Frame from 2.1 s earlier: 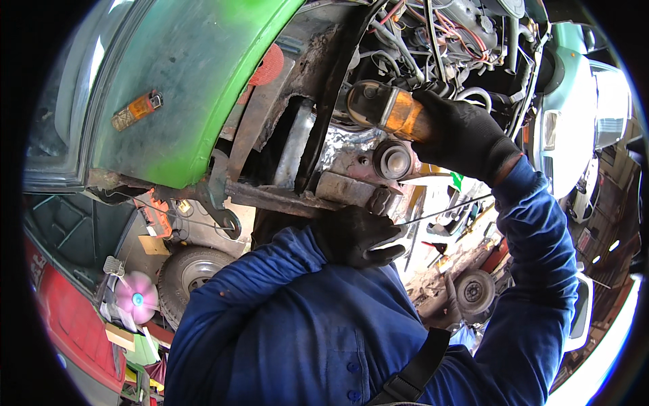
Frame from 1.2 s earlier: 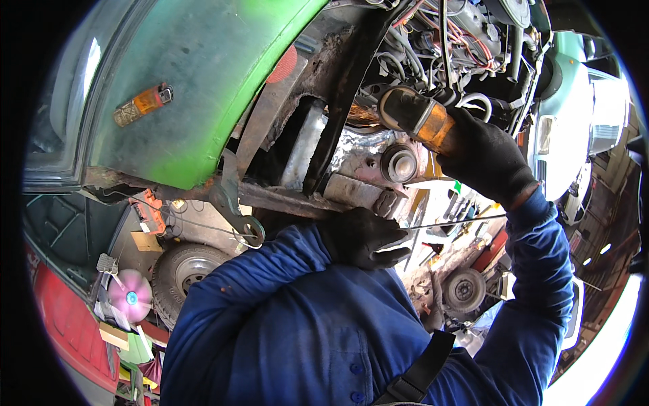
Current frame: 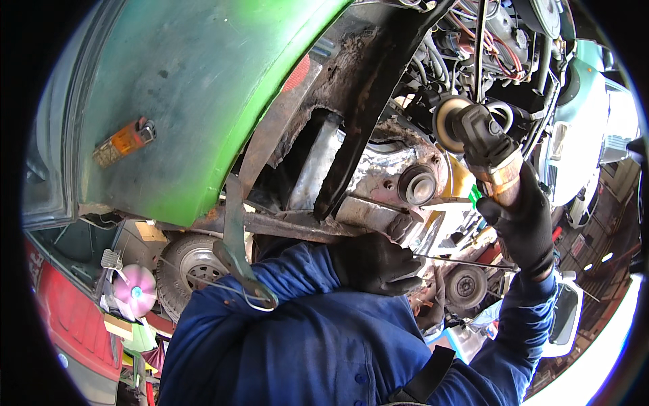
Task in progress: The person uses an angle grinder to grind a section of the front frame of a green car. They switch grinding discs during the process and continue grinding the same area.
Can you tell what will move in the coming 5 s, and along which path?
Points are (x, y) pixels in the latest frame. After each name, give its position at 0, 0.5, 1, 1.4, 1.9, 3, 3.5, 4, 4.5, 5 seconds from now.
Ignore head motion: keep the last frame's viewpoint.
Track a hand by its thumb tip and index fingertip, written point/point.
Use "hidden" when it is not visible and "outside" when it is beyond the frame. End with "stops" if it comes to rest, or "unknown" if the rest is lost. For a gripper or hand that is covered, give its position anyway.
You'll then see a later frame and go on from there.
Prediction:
orange angle grinder: (499, 171) (443, 155) (512, 237) (469, 308) (419, 330) (385, 330) (360, 332) (352, 339) (366, 336) (397, 338)
gray flap disc: (451, 124) (397, 120) (493, 176) (487, 262) (442, 308) (410, 324) (384, 330) (375, 337) (389, 326) (427, 327)
left hand: (410, 285)/(420, 263) (409, 287)/(418, 267) (406, 280)/(420, 263) (397, 270)/(408, 261) (346, 268)/(354, 253) (421, 104)/(438, 72) (405, 238)/(426, 227) (415, 222)/(434, 212) (368, 30)/(375, 3) (301, 27)/outside
right hand: (481, 203)/(497, 158) (439, 188)/(452, 133) (482, 263)/(506, 231) (447, 317)/(465, 301) (400, 334)/(414, 324) (379, 339)/(383, 323) (355, 339)/(358, 325) (349, 345)/(351, 333) (360, 340)/(366, 331) (389, 344)/(405, 329)

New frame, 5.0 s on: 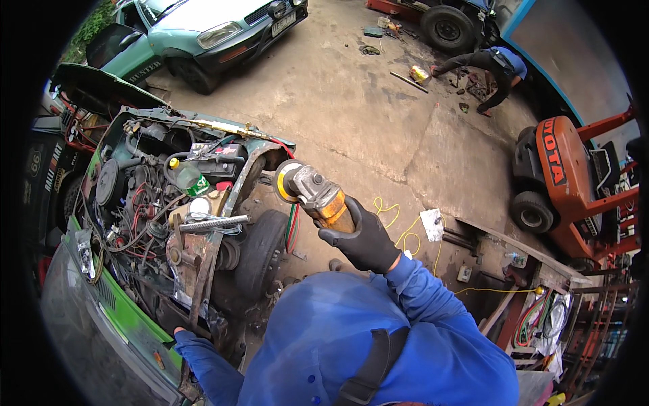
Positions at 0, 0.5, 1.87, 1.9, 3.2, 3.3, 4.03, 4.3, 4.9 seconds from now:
orange angle grinder: (333, 210) (252, 213) (276, 358) (278, 357) (213, 346) (210, 346) (215, 337) (216, 335) (211, 329)
gray flap disc: (290, 181) (211, 173) (249, 315) (250, 314) (185, 307) (183, 308) (189, 300) (189, 297) (183, 300)
metal grinder lock nut: hidden hidden (253, 310) (254, 309) (185, 306) (183, 308) (189, 299) (190, 295) (185, 297)
left hand: (162, 302)/(154, 298) (255, 243)/(241, 218) (251, 341)/(241, 316) (258, 341)/(242, 315) (202, 337)/(188, 304) (197, 339)/(187, 307) (205, 326)/(192, 306) stops
right hand: (320, 234)/(330, 194) (255, 237)/(263, 181) (258, 334)/(228, 293) (259, 335)/(229, 294) (173, 278)/(143, 276) (172, 280)/(140, 267) (196, 301)/(169, 284) (196, 301)/(176, 284) (184, 300)/(176, 285)

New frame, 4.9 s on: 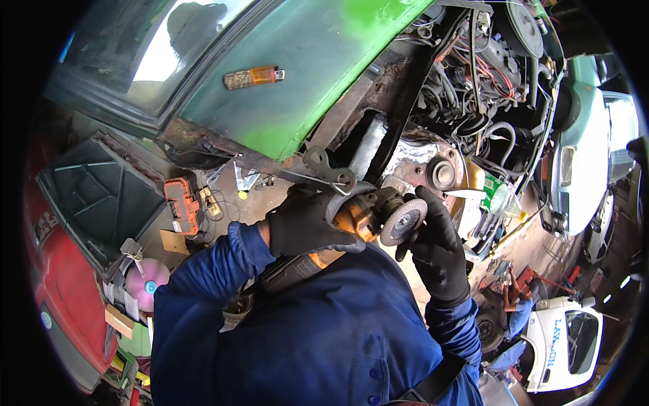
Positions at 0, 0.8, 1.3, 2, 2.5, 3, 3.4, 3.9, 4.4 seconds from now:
orange angle grinder: (340, 235) (328, 232) (326, 230) (317, 238) (302, 251) (309, 255) (307, 248) (323, 250) (347, 255)
gray flap disc: (404, 222) (397, 85) (313, 40) stops
red grinding disc: hidden hidden hidden hidden hidden hidden (347, 98) (384, 221) (400, 220)
left hand: (362, 248)/(370, 187) (357, 219)/(360, 186) (355, 225)/(366, 181) (340, 251)/(353, 186) (327, 261)/(328, 191) (327, 268)/(328, 198) (324, 257)/(323, 191) (348, 254)/(356, 190) (373, 260)/(379, 202)
right hand: (411, 245)/(417, 188) (422, 87)/(417, 91) (363, 52)/(363, 25) (358, 108)/(361, 96) (353, 85)/(354, 82) (325, 88)/(333, 85) (355, 86)/(367, 92) (402, 217)/(401, 226) (443, 232)/(436, 214)

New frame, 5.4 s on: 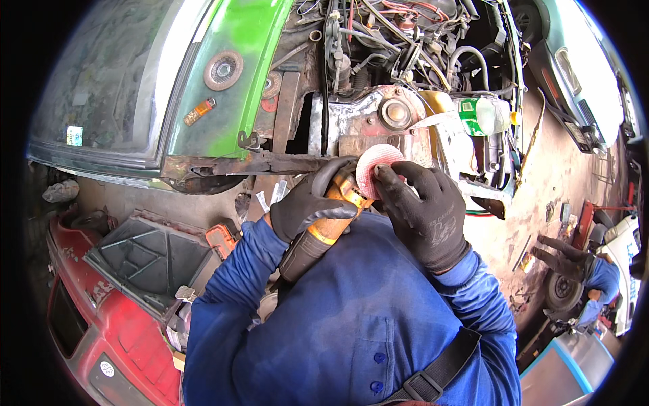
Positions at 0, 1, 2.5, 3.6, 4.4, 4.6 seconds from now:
orange angle grinder: (330, 219) (332, 217) (335, 197) (436, 102) (512, 48) (527, 27)
red grinding disc: (380, 172) (388, 176) (391, 160) (470, 28) outside outside
metal grinder lock nut: (381, 172) (390, 176) (392, 159) (476, 27) outside hidden
left hand: (356, 212)/(357, 157) (360, 212)/(367, 161) (361, 200)/(371, 144) (450, 90)/(404, 24) (410, 180)/(412, 141) (410, 180)/(411, 144)
right hand: (387, 196)/(381, 169) (393, 188)/(401, 167) (391, 178)/(398, 125) (478, 115)/(441, 97) (523, 41)/(501, 50) (535, 18)/(509, 24)

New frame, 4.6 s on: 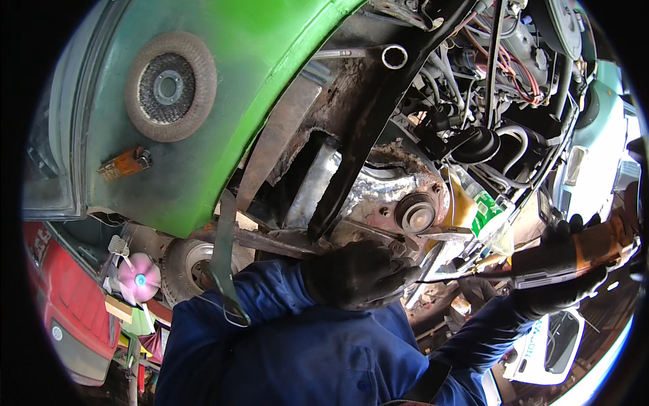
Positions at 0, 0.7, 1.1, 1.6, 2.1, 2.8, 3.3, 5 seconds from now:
orange angle grinder: (593, 247) (570, 191) (512, 168) (468, 154) (456, 158) (460, 155) (461, 153) (465, 158)
red grinding disc: (634, 208) (581, 129) (466, 124) (412, 127) (399, 137) (401, 140) (404, 140) (409, 146)
left hand: (392, 292)/(416, 271) (399, 289)/(417, 261) (405, 287)/(419, 257) (437, 282)/(451, 234) (446, 271)/(452, 209) (470, 257)/(455, 181) (470, 248)/(454, 177) (469, 255)/(460, 183)
right hand: (603, 266)/(586, 210) (570, 197)/(560, 181) (498, 200)/(514, 150) (479, 179)/(474, 132) (469, 178)/(455, 128) (472, 172)/(453, 125) stops

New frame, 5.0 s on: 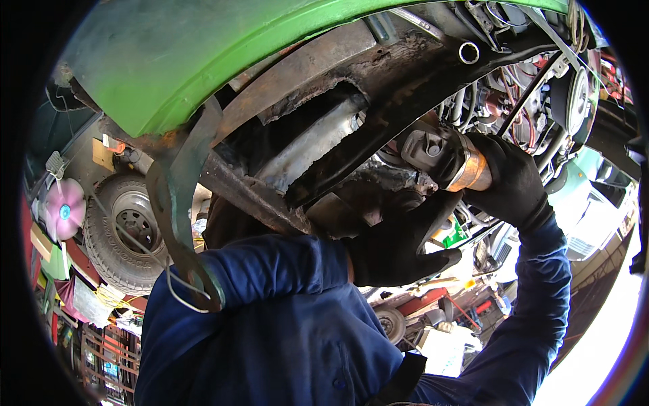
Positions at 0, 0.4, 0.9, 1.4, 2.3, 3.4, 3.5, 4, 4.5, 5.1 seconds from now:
orange angle grinder: (467, 168) (466, 167) (482, 169) (516, 190) (486, 193) (476, 166) (473, 161) (464, 158) (466, 155) (469, 154)
red grinding disc: (416, 139) (414, 137) (433, 127) (473, 138) (434, 141) (429, 114) (427, 112) (410, 120) (407, 122) (407, 125)
left hand: (451, 261)/(457, 189) (448, 253)/(456, 184) (446, 265)/(463, 202) (440, 276)/(464, 231) (467, 247)/(467, 222) (489, 195)/(487, 185) (490, 197)/(487, 186) (467, 206)/(484, 177) (470, 203)/(483, 169) (478, 184)/(483, 172)
right hand: (466, 185)/(470, 134) (462, 184)/(465, 133) (480, 190)/(490, 140) (507, 211)/(526, 163) (484, 223)/(495, 163) (484, 202)/(491, 152) (484, 196)/(491, 147) (485, 187)/(482, 140) stops

